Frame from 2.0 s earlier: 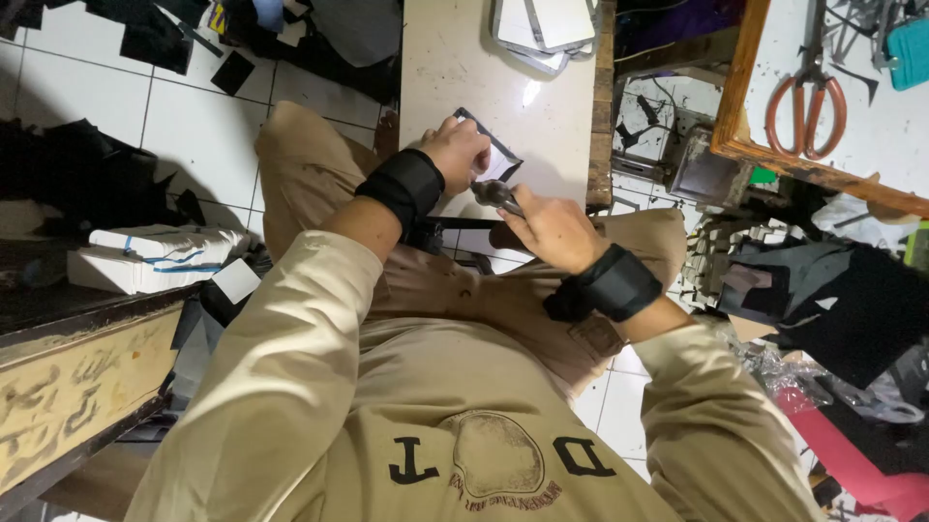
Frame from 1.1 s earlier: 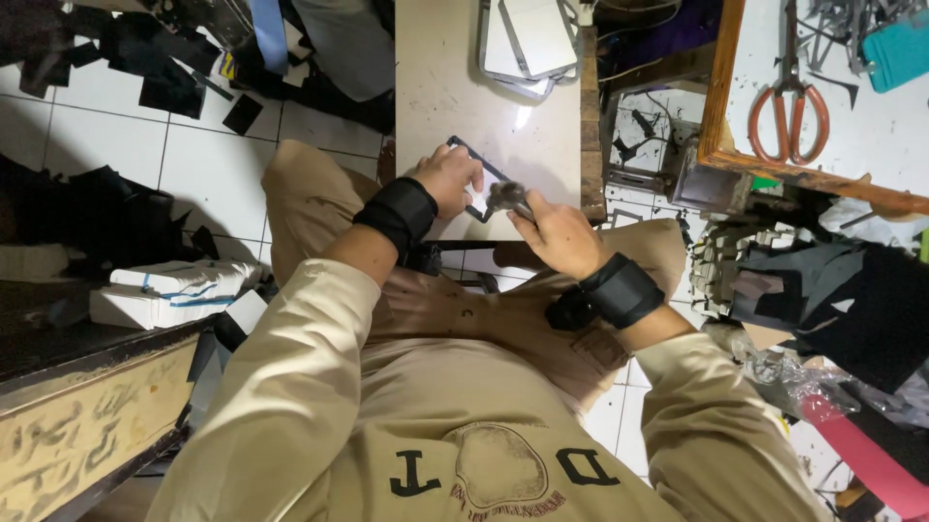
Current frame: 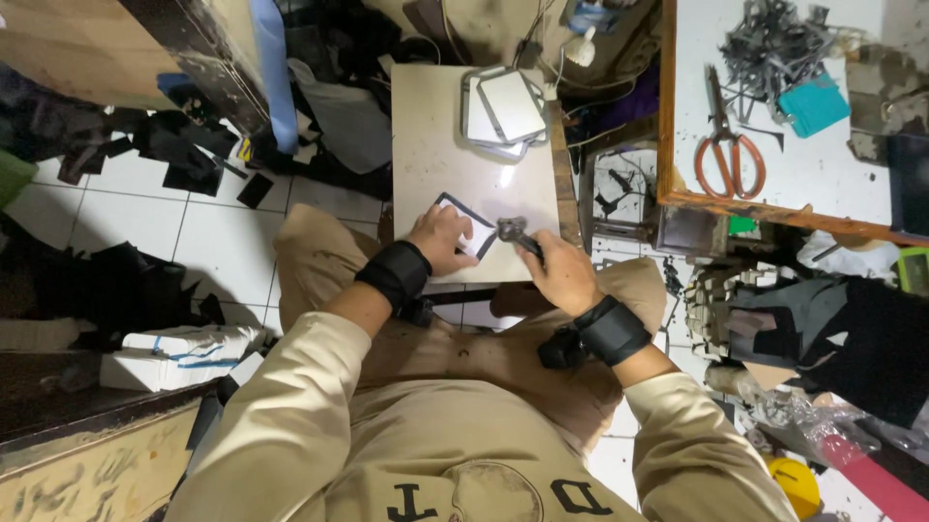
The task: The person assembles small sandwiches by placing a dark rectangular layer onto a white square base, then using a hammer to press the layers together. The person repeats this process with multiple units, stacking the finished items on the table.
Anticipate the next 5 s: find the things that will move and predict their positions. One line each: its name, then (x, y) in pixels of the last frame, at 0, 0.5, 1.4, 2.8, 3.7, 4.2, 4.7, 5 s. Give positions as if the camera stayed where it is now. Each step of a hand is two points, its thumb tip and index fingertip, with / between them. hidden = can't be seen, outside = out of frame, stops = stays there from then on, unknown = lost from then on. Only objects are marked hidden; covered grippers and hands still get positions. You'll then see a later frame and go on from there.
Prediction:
ball-peen hammer: (528, 244) (551, 235) (550, 242) stops
black leather panel with white backing: (467, 231) (461, 226) (504, 233) (500, 239) (479, 235) stops
left hand: (471, 263)/(466, 238) (475, 257)/(475, 246) (469, 216)/(478, 188) (467, 242)/(459, 205) (478, 272)/(480, 258) stops
right hand: (522, 253)/(533, 248) (548, 245)/(556, 229) (523, 238)/(519, 235) (523, 236)/(514, 239) (494, 276)/(490, 259) (487, 281)/(492, 274) (489, 283)/(491, 280) (484, 277)/(490, 272)

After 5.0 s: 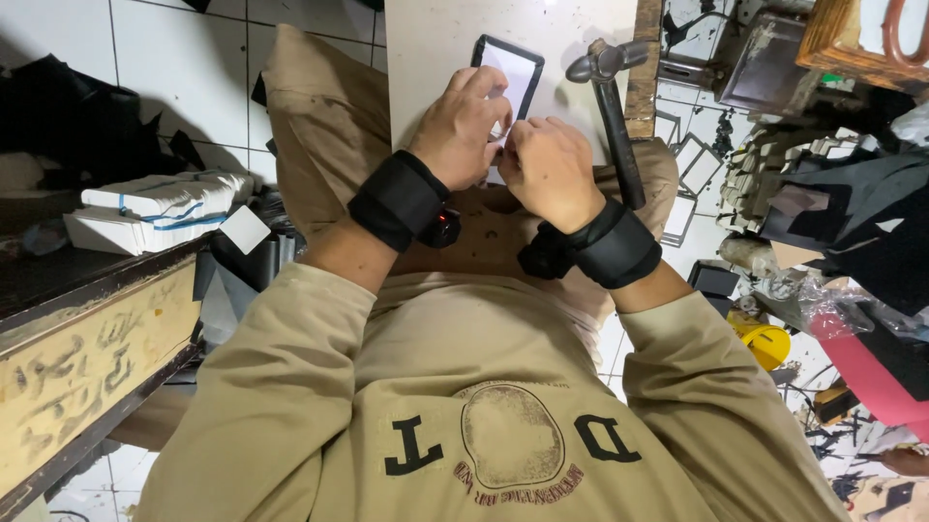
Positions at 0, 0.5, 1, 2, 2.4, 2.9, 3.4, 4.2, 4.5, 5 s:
ball-peen hammer: (614, 116) (614, 116) (614, 116) (614, 116) (614, 116) (614, 116) (614, 116) (614, 116) (614, 116) (622, 79)
left hand: (496, 147)/(496, 130) (486, 153)/(492, 146) (491, 157)/(490, 150) (489, 160)/(490, 157) (489, 157)/(489, 136) (483, 154)/(478, 115) (484, 157)/(477, 127) stops
right hand: (506, 153)/(515, 146) (508, 160)/(508, 156) (509, 163)/(507, 156) (508, 163)/(505, 159) (512, 159)/(508, 157) (506, 169)/(503, 161) (507, 165)/(500, 160) (507, 164)/(503, 159) (512, 162)/(506, 159) (522, 117)/(548, 81)

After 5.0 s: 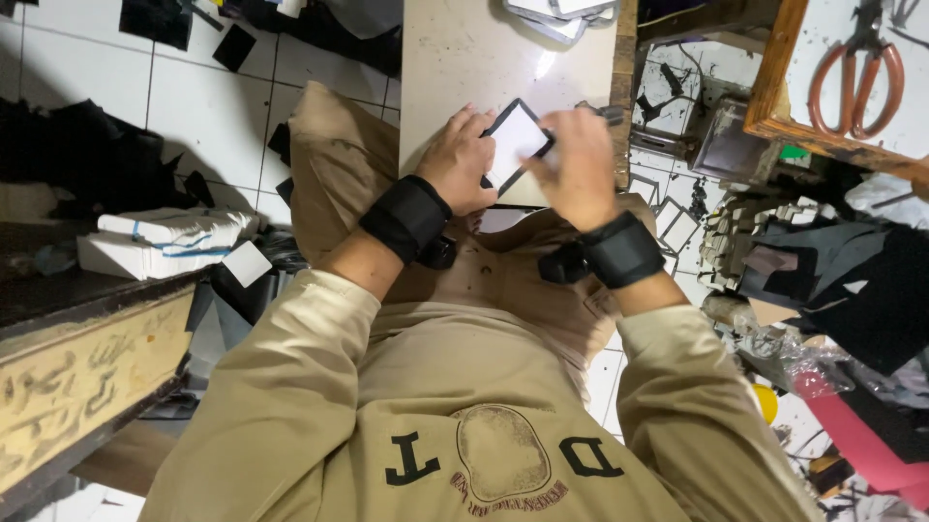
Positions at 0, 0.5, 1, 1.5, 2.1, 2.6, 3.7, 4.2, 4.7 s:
ball-peen hammer: (607, 123) (591, 164) (520, 198) (518, 199) (596, 149) (633, 138) (592, 156) (591, 114) (560, 78)
black leather panel with white backing: (511, 145) (509, 147) (511, 140) (511, 144) (509, 129) (533, 144) (518, 108) (510, 114) (510, 118)
left hand: (485, 192)/(478, 170) (483, 184)/(477, 170) (474, 174)/(475, 166) (475, 173)/(477, 165) (486, 151)/(465, 123) (510, 111)/(508, 122) (507, 78)/(501, 45) (501, 132)/(502, 100) (490, 143)/(501, 101)
right hand: (521, 158)/(543, 127) (582, 165)/(586, 158) (516, 210)/(530, 195) (517, 209)/(528, 195) (590, 162)/(603, 135) (556, 152)/(564, 138) (571, 170)/(604, 138) (576, 124)/(588, 115) (550, 91)/(567, 85)

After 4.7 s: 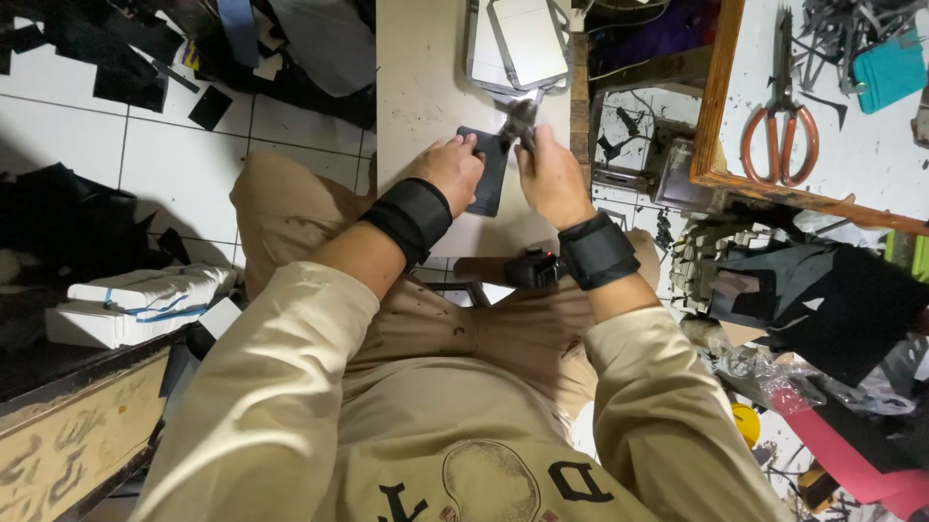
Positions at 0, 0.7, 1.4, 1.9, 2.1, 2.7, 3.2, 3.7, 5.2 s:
ball-peen hammer: (527, 138) (522, 187) (521, 208) (557, 209) (555, 189) (525, 216) (515, 229) (517, 236) (524, 167)
black leather panel with white backing: (485, 171) (488, 163) (486, 159) (474, 186) (478, 189) (481, 196) (488, 189) (468, 193) (475, 176)
left hand: (467, 194)/(475, 156) (471, 183)/(481, 151) (472, 183)/(474, 158) (473, 189)/(447, 132) (469, 196)/(456, 155) (467, 207)/(470, 180) (472, 202)/(479, 170) (458, 205)/(462, 151) (457, 209)/(460, 175)
right hand: (519, 149)/(534, 143) (517, 201)/(530, 189) (513, 217)/(529, 210) (546, 217)/(557, 222) (543, 203)/(557, 211) (522, 228)/(533, 217) (512, 242)/(525, 227) (515, 251)/(525, 235) (526, 178)/(529, 156)

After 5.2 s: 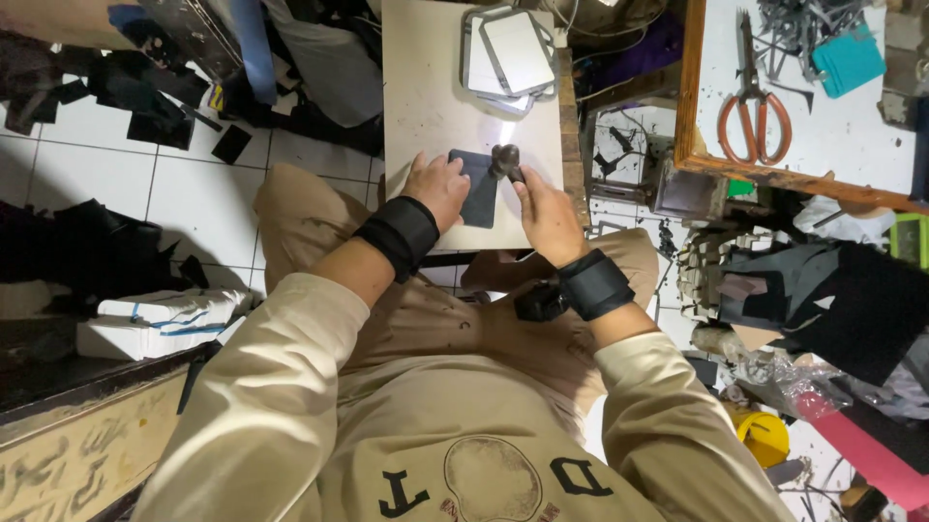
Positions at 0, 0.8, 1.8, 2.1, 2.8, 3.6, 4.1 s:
ball-peen hammer: (515, 174) (514, 221) (483, 230) (470, 227) (529, 201) (542, 193) (525, 198)
black leather panel with white backing: (472, 188) (474, 184) (472, 183) (471, 184) (474, 194) (474, 208) (233, 184)
left hand: (456, 220)/(458, 188) (453, 209)/(461, 179) (446, 181)/(462, 182) (425, 188)/(463, 162) (464, 199)/(473, 156) (459, 227)/(460, 170) (201, 189)/(180, 179)
right hand: (518, 184)/(520, 165) (517, 231)/(518, 211) (491, 236)/(491, 214) (477, 234)/(479, 207) (524, 209)/(530, 191) (538, 205)/(549, 179) (524, 213)/(542, 185)

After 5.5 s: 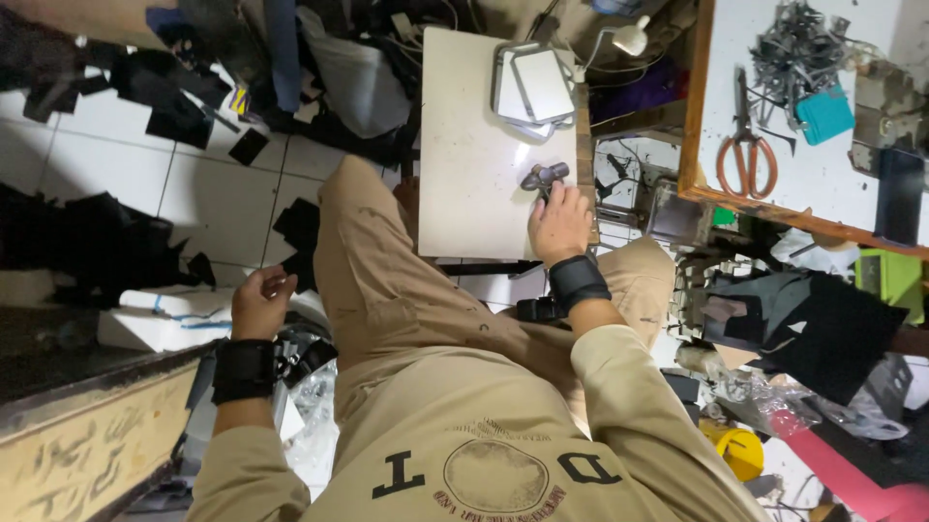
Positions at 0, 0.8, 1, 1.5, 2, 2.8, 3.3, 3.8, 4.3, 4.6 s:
gray-edged panel with white backing: (543, 86) (543, 86) (543, 86) (525, 97) (524, 103) (467, 195) (461, 202) (452, 200) stops
left hand: (292, 279)/(282, 272) (275, 245)/(260, 228) (329, 204)/(316, 178) (505, 121)/(496, 90) (513, 131)/(502, 78) (446, 195)/(440, 187) (447, 213)/(443, 183) (436, 206)/(443, 184) (438, 202)/(441, 180) (440, 198)/(442, 180)
right hand: (539, 205)/(557, 184) (524, 209)/(537, 192) (522, 213)/(533, 197) (521, 217)/(532, 199) (519, 215)/(531, 196) (472, 178)/(473, 168) (458, 176)/(458, 174) (462, 188)/(450, 181) (468, 194)/(453, 187) (468, 194)/(455, 188)

